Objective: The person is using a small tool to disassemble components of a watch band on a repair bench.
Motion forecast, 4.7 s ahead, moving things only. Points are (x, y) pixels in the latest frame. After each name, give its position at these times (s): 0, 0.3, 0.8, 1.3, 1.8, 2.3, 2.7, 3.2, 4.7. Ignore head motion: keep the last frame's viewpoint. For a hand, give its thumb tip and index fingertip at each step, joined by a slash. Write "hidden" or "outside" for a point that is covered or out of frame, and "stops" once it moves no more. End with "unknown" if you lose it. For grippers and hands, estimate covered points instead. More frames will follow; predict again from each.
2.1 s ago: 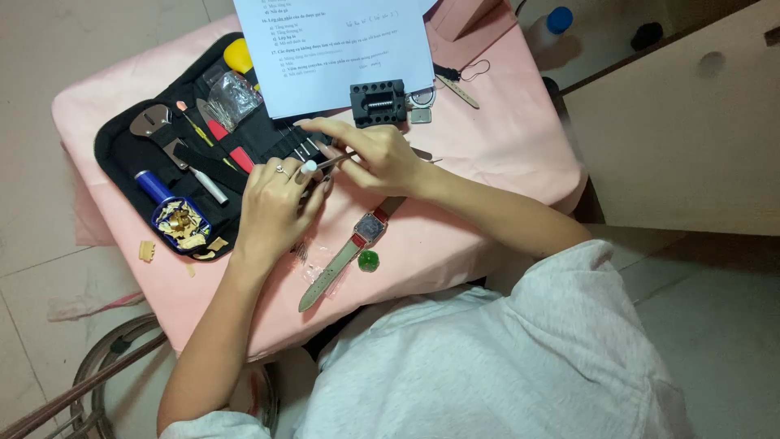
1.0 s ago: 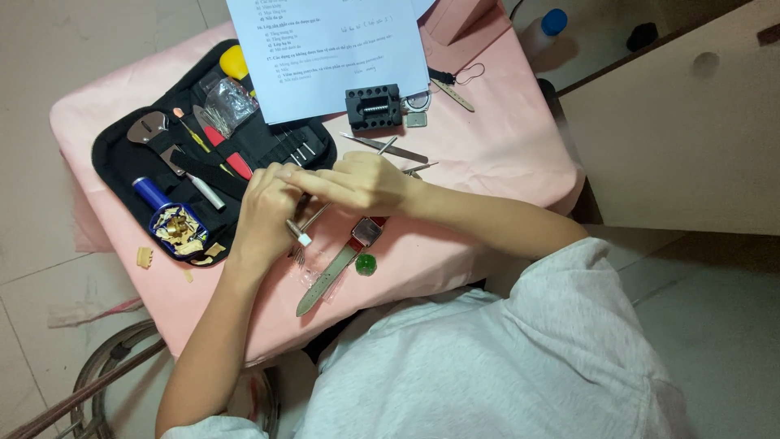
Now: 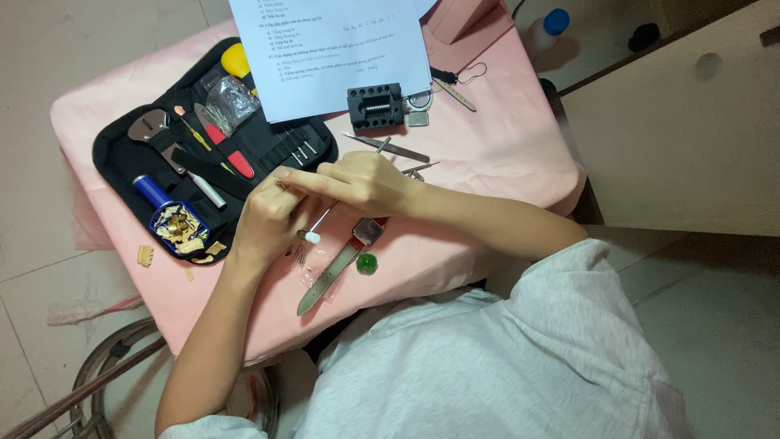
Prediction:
small metal watch hammer with white tip: (325, 216) (340, 202) (348, 136) (332, 139) (331, 151) (341, 156) (340, 155) (338, 159) (322, 204)
left hand: (312, 191)/(310, 195) (315, 190)/(317, 192) (320, 185)/(324, 184) (318, 184)/(320, 182) (320, 183)/(321, 184) (321, 185)/(318, 188) (320, 184)/(324, 187) (321, 184)/(320, 188) (328, 194)/(313, 194)
right hand: (323, 194)/(290, 176) (317, 189)/(291, 151) (321, 142)/(306, 143) (330, 140)/(329, 148) (335, 125)/(345, 145) (346, 118)/(365, 145) (347, 118)/(366, 141) (343, 122)/(360, 142) (318, 190)/(316, 182)

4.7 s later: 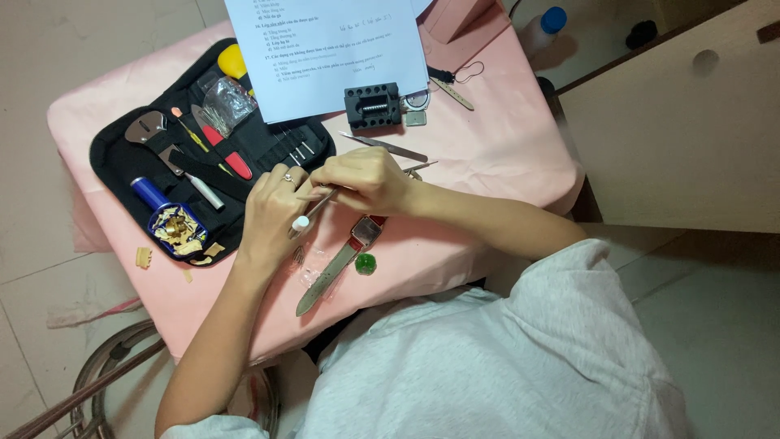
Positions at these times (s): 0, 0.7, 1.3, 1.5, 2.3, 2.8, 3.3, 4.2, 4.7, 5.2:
small metal watch hammer with white tip: (319, 205) (317, 206) (318, 212) (328, 208) (328, 120) (352, 139) (344, 170) (343, 180) (345, 185) (320, 148)
left hand: (326, 194)/(311, 194) (322, 192)/(308, 189) (316, 198)/(318, 196) (314, 198)/(316, 192) (319, 192)/(323, 187) (319, 189)/(323, 186) (318, 193)/(323, 189) (321, 192)/(323, 192) (326, 194)/(327, 193) (321, 183)/(326, 183)
right hand: (316, 190)/(313, 183) (310, 191)/(306, 187) (310, 194)/(308, 188) (310, 196)/(306, 186) (342, 138)/(324, 139) (389, 130)/(390, 143) (381, 164)/(386, 168) (377, 178)/(384, 177) (379, 182)/(388, 181) (348, 146)/(339, 144)

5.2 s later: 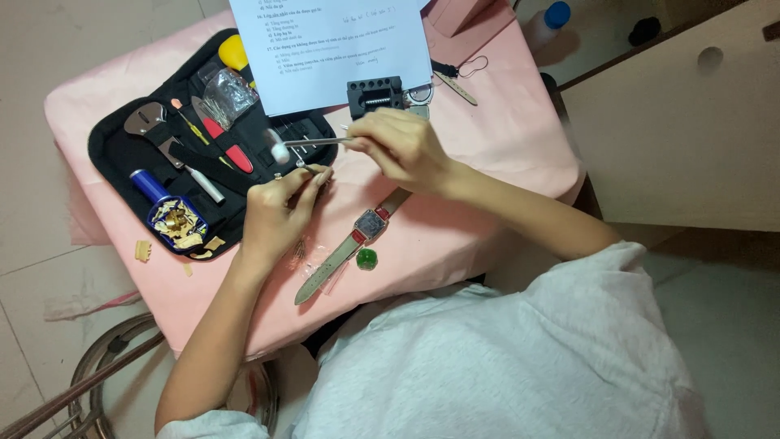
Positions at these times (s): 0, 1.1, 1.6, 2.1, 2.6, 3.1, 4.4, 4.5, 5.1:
small metal watch hammer with white tip: (322, 141) (298, 169) (303, 163) (304, 179) (304, 187) (302, 200) (300, 205) (301, 204) (328, 167)
left hand: (322, 177)/(327, 177) (323, 190)/(330, 175) (317, 190)/(325, 168) (320, 194)/(325, 167) (325, 187)/(327, 170) (325, 179)/(322, 183) (313, 199)/(318, 193) (314, 198)/(319, 192) (326, 191)/(327, 189)
right hand: (351, 140)/(341, 138) (315, 165)/(306, 154) (319, 161)/(308, 152) (320, 171)/(311, 161) (322, 175)/(313, 164) (316, 183)/(310, 171) (314, 191)/(316, 183) (313, 191)/(317, 182) (357, 155)/(355, 159)

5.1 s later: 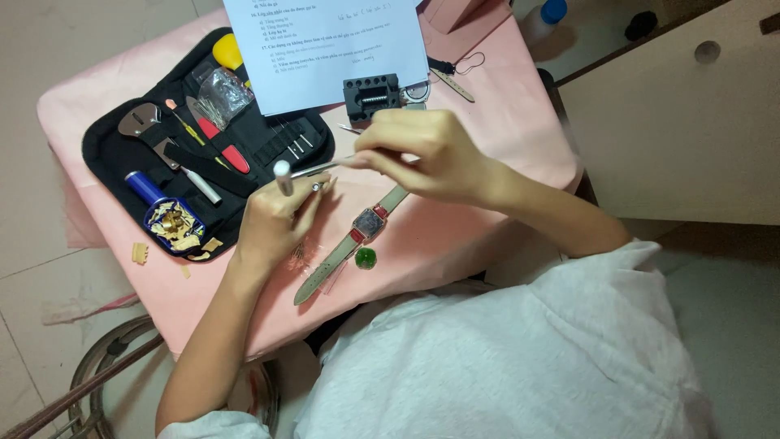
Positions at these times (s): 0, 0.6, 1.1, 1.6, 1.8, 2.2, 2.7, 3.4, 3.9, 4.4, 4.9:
small metal watch hammer with white tip: (324, 167) (345, 167) (348, 174) (344, 182) (346, 180) (345, 175) (281, 203) (293, 186) stops
left hand: (323, 191)/(324, 189) (322, 190)/(322, 193) (324, 188)/(322, 193) (324, 185)/(328, 187) (323, 186)/(327, 187) (326, 186)/(323, 188) (311, 193)/(312, 192) (312, 195)/(302, 180) (315, 188)/(304, 185) (311, 175)/(301, 189) (311, 187)/(306, 182)
right hand: (353, 154)/(351, 159) (372, 160)/(374, 161) (376, 172)/(377, 168) (377, 177)/(378, 174) (376, 175)/(377, 174) (370, 170)/(376, 169) (294, 196)/(285, 179) (311, 177)/(300, 166) (312, 180)/(302, 170) (303, 178)/(301, 170) (306, 186)/(304, 178)

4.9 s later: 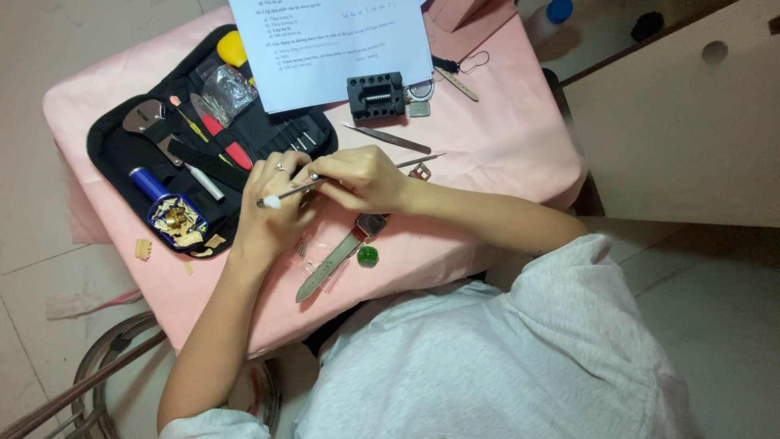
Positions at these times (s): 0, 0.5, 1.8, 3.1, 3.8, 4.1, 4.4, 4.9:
small metal watch hammer with white tip: (301, 189) (313, 167) (309, 183) (306, 186) (349, 152) (349, 159) (348, 161) (305, 185)
left hand: (315, 186)/(310, 181) (326, 186)/(313, 178) (319, 186)/(313, 181) (314, 191)/(319, 182) (319, 179)/(327, 174) (324, 183)/(327, 179) (322, 184)/(321, 184) (316, 191)/(317, 182)
right hand: (310, 185)/(308, 177) (320, 164)/(317, 153) (314, 178)/(312, 169) (311, 187)/(310, 171) (365, 142)/(361, 149) (369, 152)/(365, 155) (334, 181)/(338, 158) (313, 180)/(302, 168)

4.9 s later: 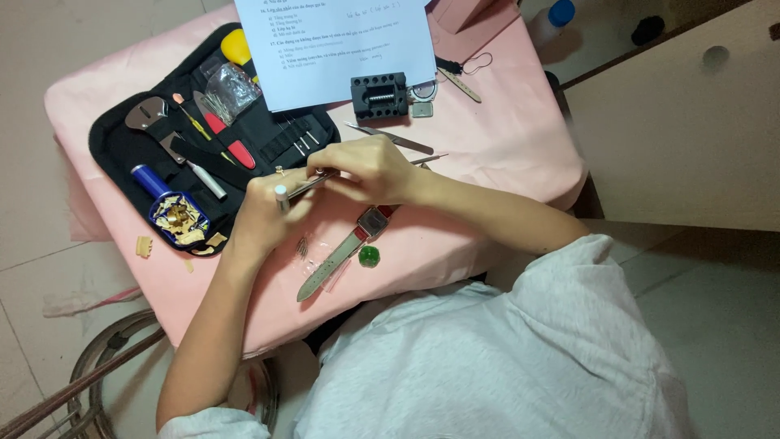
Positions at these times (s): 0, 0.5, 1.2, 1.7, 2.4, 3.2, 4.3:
small metal watch hammer with white tip: (308, 184) (318, 175) (317, 179) (315, 195) (320, 192) (318, 188) (320, 196)

